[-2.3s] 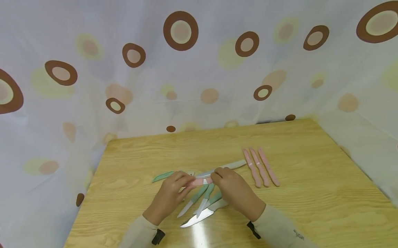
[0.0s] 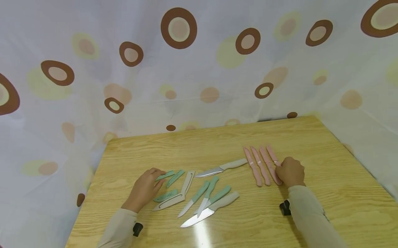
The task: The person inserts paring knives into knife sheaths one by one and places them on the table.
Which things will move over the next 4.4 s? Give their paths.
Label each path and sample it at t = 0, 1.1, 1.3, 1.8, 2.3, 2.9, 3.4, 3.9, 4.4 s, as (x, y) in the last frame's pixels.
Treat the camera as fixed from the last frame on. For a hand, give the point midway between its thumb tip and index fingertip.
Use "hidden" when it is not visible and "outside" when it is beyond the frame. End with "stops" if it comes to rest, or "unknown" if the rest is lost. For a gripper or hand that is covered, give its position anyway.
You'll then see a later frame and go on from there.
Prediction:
green knife sheath: (165, 176) (168, 175) (168, 175) (168, 175) (173, 167) (176, 171) (177, 173) stops
left hand: (172, 175) (172, 172) (173, 174) (172, 174) (177, 166) (180, 169) stops
right hand: (282, 168) (273, 186) (273, 194) (264, 195) (256, 193) (223, 181) (217, 187) (217, 190) (217, 184)

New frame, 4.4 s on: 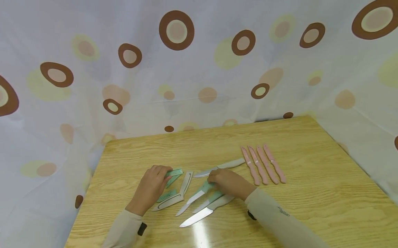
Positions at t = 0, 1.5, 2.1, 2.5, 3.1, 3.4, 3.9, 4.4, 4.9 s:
green paring knife: (203, 191) (210, 172) (208, 174) (208, 173) (248, 162) (281, 158) (283, 162) stops
green knife sheath: (173, 173) (181, 174) (193, 174) (194, 173) (233, 155) (271, 146) (276, 151) stops
left hand: (177, 172) (186, 174) (196, 173) (196, 171) (184, 170) (181, 174) (178, 178) (179, 178) (183, 174)
right hand: (215, 184) (223, 170) (218, 172) (218, 171) (256, 165) (284, 163) (288, 168) (289, 166) (274, 174)

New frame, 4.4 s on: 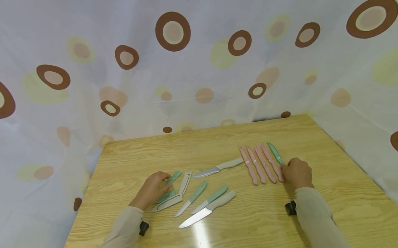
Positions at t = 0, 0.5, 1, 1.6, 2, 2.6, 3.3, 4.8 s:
green paring knife: (192, 198) (192, 198) (192, 198) (192, 198) (192, 198) (191, 199) (195, 199) (211, 174)
green knife sheath: (174, 177) (175, 176) (176, 175) (175, 169) (175, 165) (174, 171) (175, 174) (179, 176)
left hand: (178, 179) (181, 174) (181, 178) (181, 168) (181, 165) (180, 171) (180, 173) (184, 175)
right hand: (287, 165) (271, 172) (257, 189) (247, 186) (222, 180) (200, 191) (204, 194) (220, 173)

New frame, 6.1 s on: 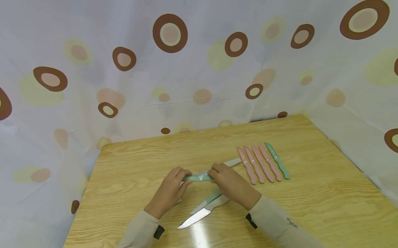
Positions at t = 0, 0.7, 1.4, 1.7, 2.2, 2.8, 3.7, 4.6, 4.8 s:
green paring knife: (207, 178) (280, 154) (284, 158) stops
green knife sheath: (193, 178) (270, 143) (277, 148) stops
green knife sheath: (166, 196) (166, 196) (166, 196) (166, 196) (166, 196) (168, 195) (168, 192) (168, 175) (171, 172)
left hand: (196, 176) (173, 185) (170, 189) (171, 190) (170, 192) (172, 192) (173, 191) (175, 175) (178, 172)
right hand: (215, 177) (283, 158) (288, 162) (288, 162) (283, 154) (264, 170) (260, 182) (233, 187) (220, 189)

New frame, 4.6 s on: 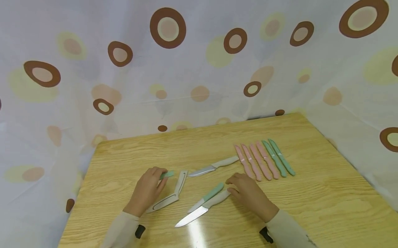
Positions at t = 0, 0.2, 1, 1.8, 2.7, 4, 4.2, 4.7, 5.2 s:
green paring knife: (206, 198) (206, 198) (204, 195) (207, 175) (204, 176) (247, 165) (276, 156) (289, 155) (288, 155)
green knife sheath: (166, 174) (169, 171) (169, 174) (168, 173) (178, 178) (233, 159) (263, 143) (281, 144) (281, 144)
left hand: (173, 174) (176, 171) (176, 173) (175, 172) (184, 177) (177, 188) (174, 193) (176, 195) (176, 196)
right hand: (230, 186) (218, 187) (214, 191) (216, 175) (214, 173) (253, 166) (279, 156) (292, 160) (290, 159)

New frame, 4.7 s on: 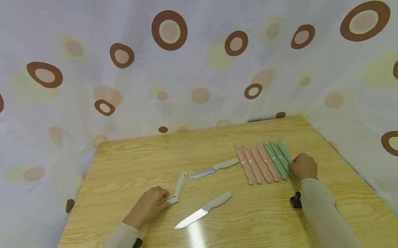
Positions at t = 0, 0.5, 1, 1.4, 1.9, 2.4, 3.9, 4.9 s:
large cream knife sheath: (167, 201) (167, 201) (167, 201) (170, 201) (169, 199) (167, 180) (166, 179) (170, 181)
large cream-handled knife: (204, 210) (204, 210) (204, 210) (204, 210) (204, 210) (205, 210) (212, 191) (217, 186)
left hand: (176, 197) (176, 197) (176, 196) (175, 200) (175, 197) (177, 178) (175, 176) (177, 179)
right hand: (293, 162) (291, 161) (281, 159) (261, 175) (251, 181) (219, 198) (220, 190) (225, 186)

